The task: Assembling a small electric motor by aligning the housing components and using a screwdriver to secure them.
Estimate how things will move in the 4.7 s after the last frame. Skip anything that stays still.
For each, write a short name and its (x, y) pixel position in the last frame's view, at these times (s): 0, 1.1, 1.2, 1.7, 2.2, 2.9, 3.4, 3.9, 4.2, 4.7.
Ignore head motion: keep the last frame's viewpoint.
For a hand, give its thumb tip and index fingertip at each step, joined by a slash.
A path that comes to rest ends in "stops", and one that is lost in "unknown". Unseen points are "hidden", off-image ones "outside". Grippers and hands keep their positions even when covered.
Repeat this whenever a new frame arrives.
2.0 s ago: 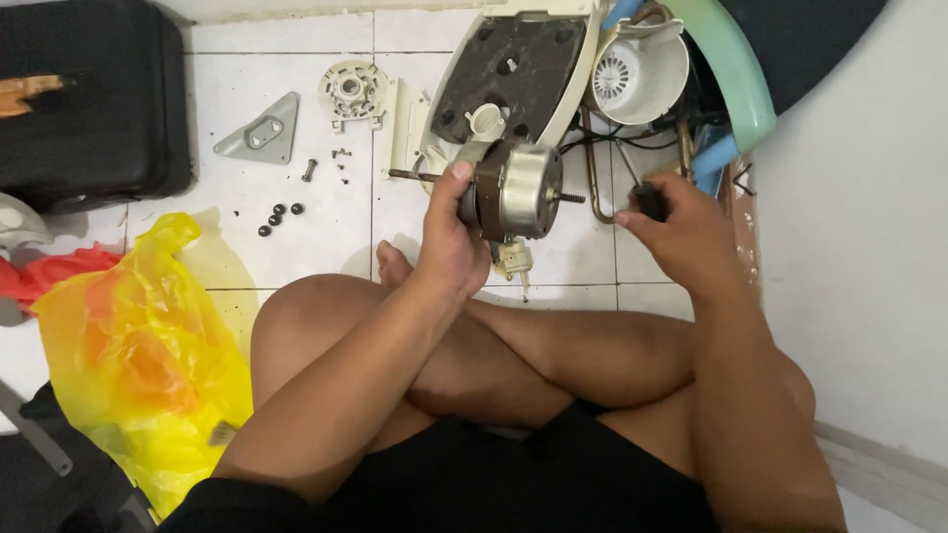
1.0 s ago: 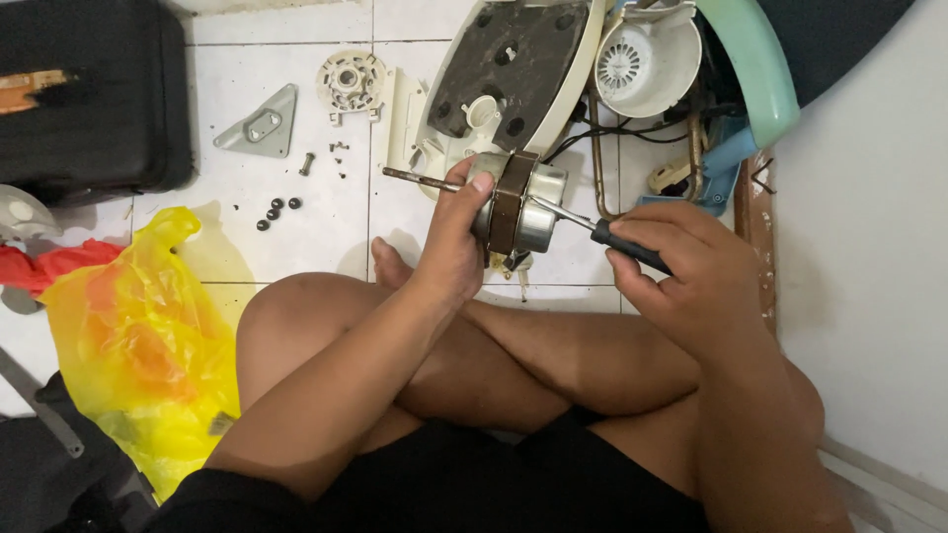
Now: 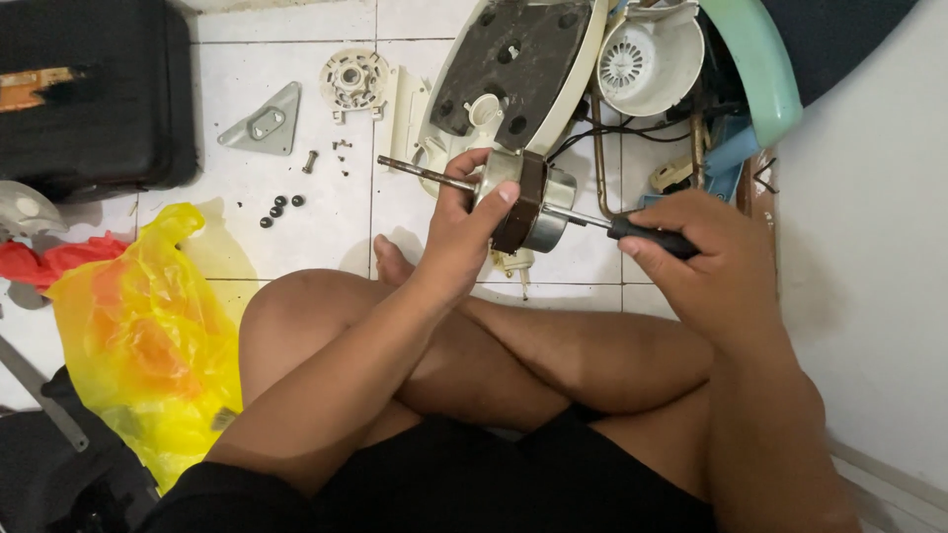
metal electric fan motor: (521, 201) (514, 191) (514, 192) (517, 195) (528, 190) (544, 211) (565, 218) (565, 244) (539, 227) (538, 221)
black-handled screwdriver: hidden (589, 246) (593, 246) (581, 265) (601, 256) (601, 210) (593, 236) (572, 256) (597, 246) (596, 251)
left hand: (506, 193)/(492, 152) (518, 191)/(487, 132) (521, 192)/(487, 132) (535, 199)/(505, 131) (523, 181)/(503, 124) (566, 229)/(514, 156) (559, 271)/(539, 148) (570, 296)/(550, 206) (552, 250)/(508, 192) (554, 235)/(501, 180)
right hand: (629, 249)/(640, 222) (597, 265)/(605, 229) (591, 263)/(602, 229) (603, 257)/(585, 253) (610, 246)/(595, 241) (645, 207)/(622, 176) (624, 211)/(593, 180) (613, 204)/(576, 200) (633, 237)/(615, 228) (596, 260)/(603, 242)

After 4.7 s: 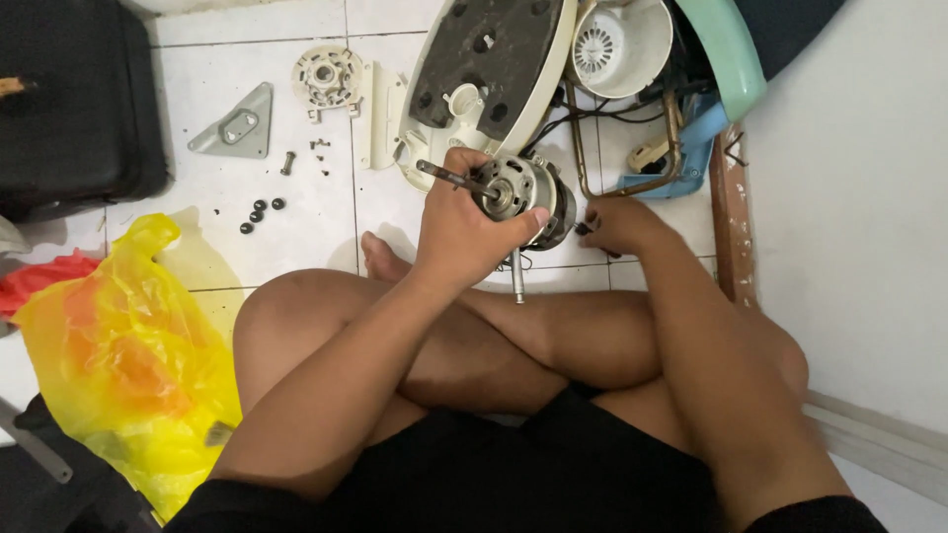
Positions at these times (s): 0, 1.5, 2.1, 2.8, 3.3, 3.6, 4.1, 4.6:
metal electric fan motor: (527, 201) (533, 220) (515, 187) (541, 249) (513, 263) (507, 274) (520, 286) (521, 283)
black-handled screwdriver: (587, 227) (603, 209) stops
long thin metal screw: hidden hidden hidden (898, 294) hidden hidden hidden (619, 235)
left hand: (545, 213)/(488, 164) (554, 248)/(497, 176) (504, 183)/(471, 155) (541, 272)/(497, 198) (515, 274)/(476, 233) (521, 288)/(476, 239) (536, 305)/(495, 253) (540, 303)/(497, 250)
right hand: (584, 241)/(589, 223) (704, 222)/(713, 232) (688, 191)/(702, 172) (924, 299)/(935, 246) (741, 210)/(745, 186) (651, 207)/(648, 188) (630, 225)/(626, 234) (618, 238)/(599, 225)

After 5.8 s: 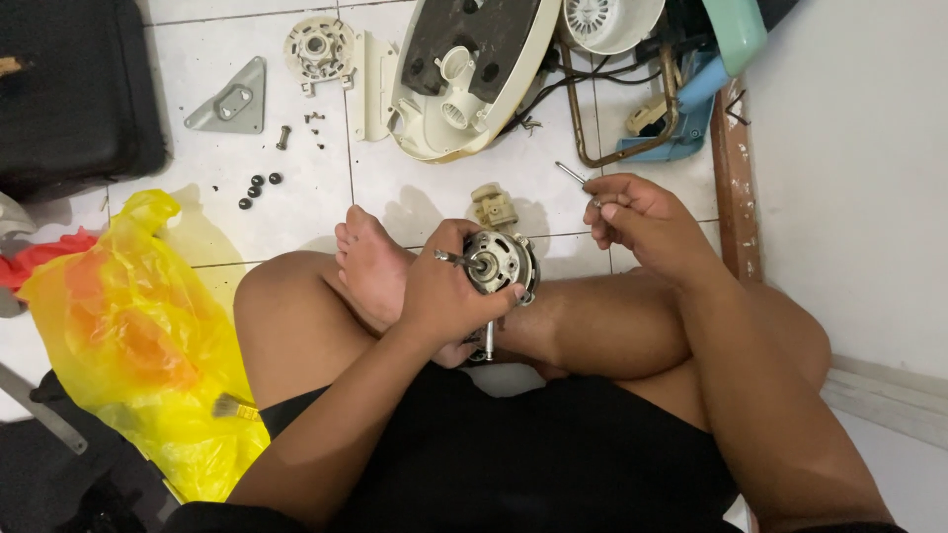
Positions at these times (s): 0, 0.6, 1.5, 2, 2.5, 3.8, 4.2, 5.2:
metal electric fan motor: (499, 266) (500, 268) (499, 264) (497, 265) (494, 266) (494, 268) (493, 267) (501, 289)
long thin metal screw: (603, 204) (591, 214) (595, 217) (594, 215) (586, 214) (592, 202) (593, 201) (591, 225)
left hand: (520, 289)/(475, 233) (520, 291)/(476, 233) (518, 292)/(475, 232) (519, 292)/(476, 234) (516, 294)/(475, 232) (518, 295)/(475, 232) (515, 293)/(473, 232) (506, 309)/(483, 248)
right hand: (608, 212)/(590, 187) (596, 218)/(586, 193) (607, 221)/(593, 212) (604, 213)/(587, 206) (601, 216)/(592, 205) (609, 203)/(587, 192) (605, 203)/(588, 185) (604, 221)/(584, 223)

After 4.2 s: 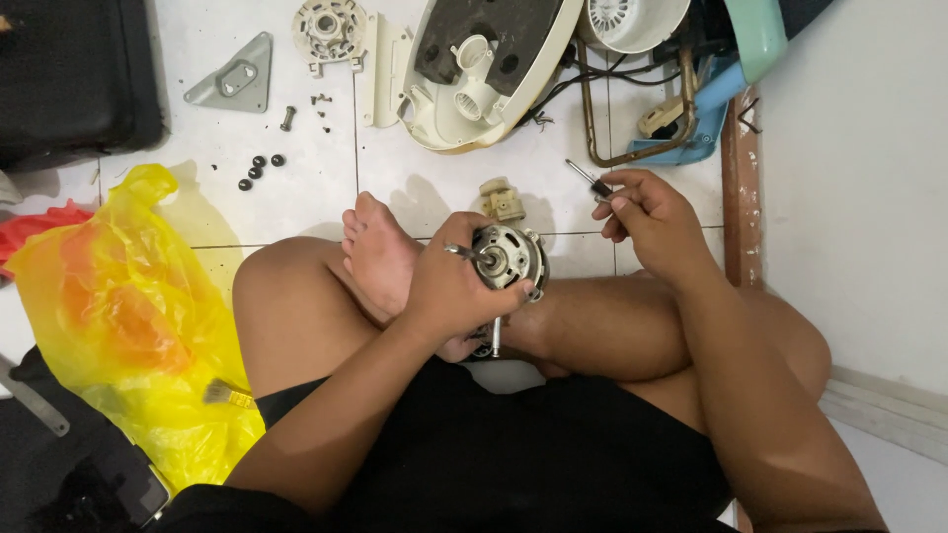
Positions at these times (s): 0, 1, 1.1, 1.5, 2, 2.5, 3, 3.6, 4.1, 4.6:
metal electric fan motor: (508, 261) (515, 284) stops
long thin metal screw: (607, 198) (601, 222) (598, 224) (600, 215) (604, 204) (607, 199) (613, 192) hidden hidden hidden
left hand: (531, 288)/(487, 225) (521, 303)/(497, 242) stops
right hand: (619, 201)/(603, 181) (614, 219)/(593, 220) (614, 221)/(595, 217) (616, 216)/(595, 203) (609, 214)/(586, 209) (601, 208)/(593, 194) (608, 200)/(596, 195) (612, 199)/(599, 197) (608, 199)/(594, 214) (614, 190)/(606, 193)

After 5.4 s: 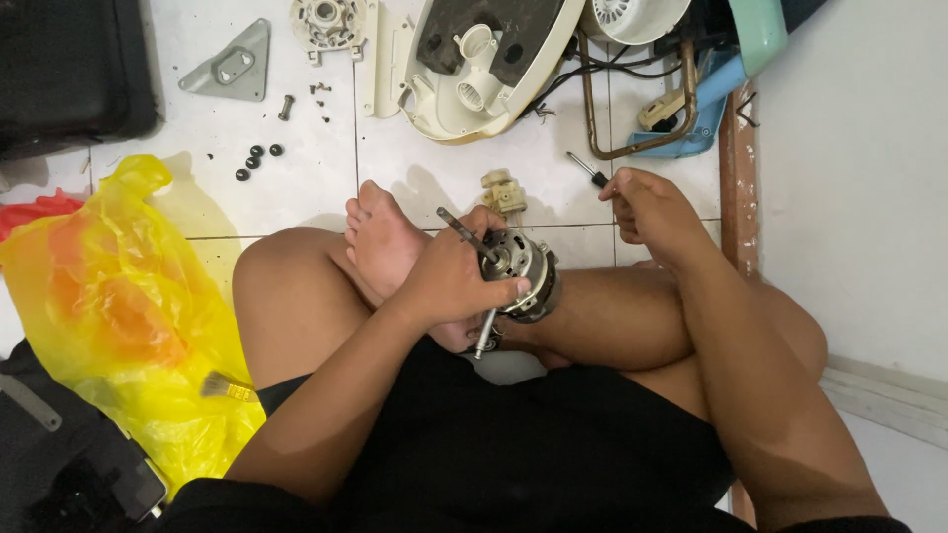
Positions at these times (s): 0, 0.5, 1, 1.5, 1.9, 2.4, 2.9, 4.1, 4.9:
metal electric fan motor: (518, 274) (519, 272) (527, 264) (531, 260) (531, 257) (533, 252) (519, 256) (547, 275) (551, 289)
long thin metal screw: hidden hidden hidden hidden (598, 283) (595, 246) (575, 230) (596, 296) (583, 307)
left hand: (527, 290)/(500, 232) (526, 281)/(499, 232) (541, 258)/(512, 228) (541, 243)/(516, 224) (543, 250)/(514, 220) (537, 232)/(518, 209) (487, 202)/(416, 193) (529, 233)/(550, 250) (543, 247)/(555, 259)
right hand: (624, 175)/(604, 196) (584, 193)/(599, 197) (582, 185)/(589, 183) (620, 229)/(612, 220) (594, 292)/(613, 257) (566, 302)/(588, 248) (504, 306)/(564, 228) (614, 322)/(599, 294) (599, 335)/(587, 311)

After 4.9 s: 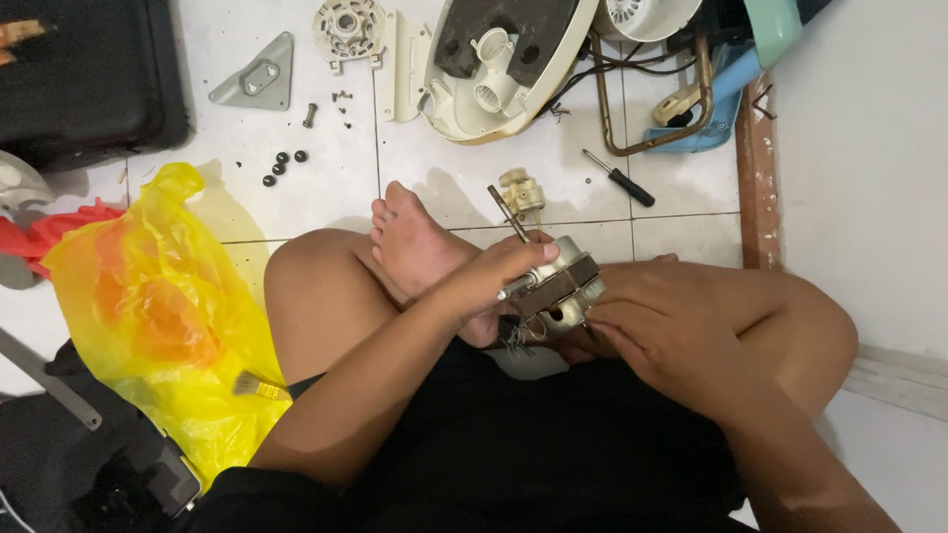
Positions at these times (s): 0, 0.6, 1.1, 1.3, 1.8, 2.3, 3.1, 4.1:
metal electric fan motor: (557, 286) (553, 291) (555, 298) (559, 292) (555, 260) (548, 243) (676, 210) (712, 161)
long thin metal screw: (588, 303) (583, 299) (584, 269) (584, 257) (586, 231) hidden hidden hidden
left hand: (549, 245)/(562, 256) (567, 260)/(569, 259) (565, 276)/(563, 259) (566, 273)/(559, 250) (537, 246)/(533, 229) (524, 233)/(514, 219) (686, 262)/(653, 196) (560, 175)/(560, 173)
right hand: (605, 331)/(592, 307) (574, 319)/(586, 288) (584, 321)/(597, 278) (575, 309)/(595, 273) (574, 266)/(597, 238) (542, 291)/(571, 226) (624, 255)/(723, 157) (668, 183)/(756, 138)

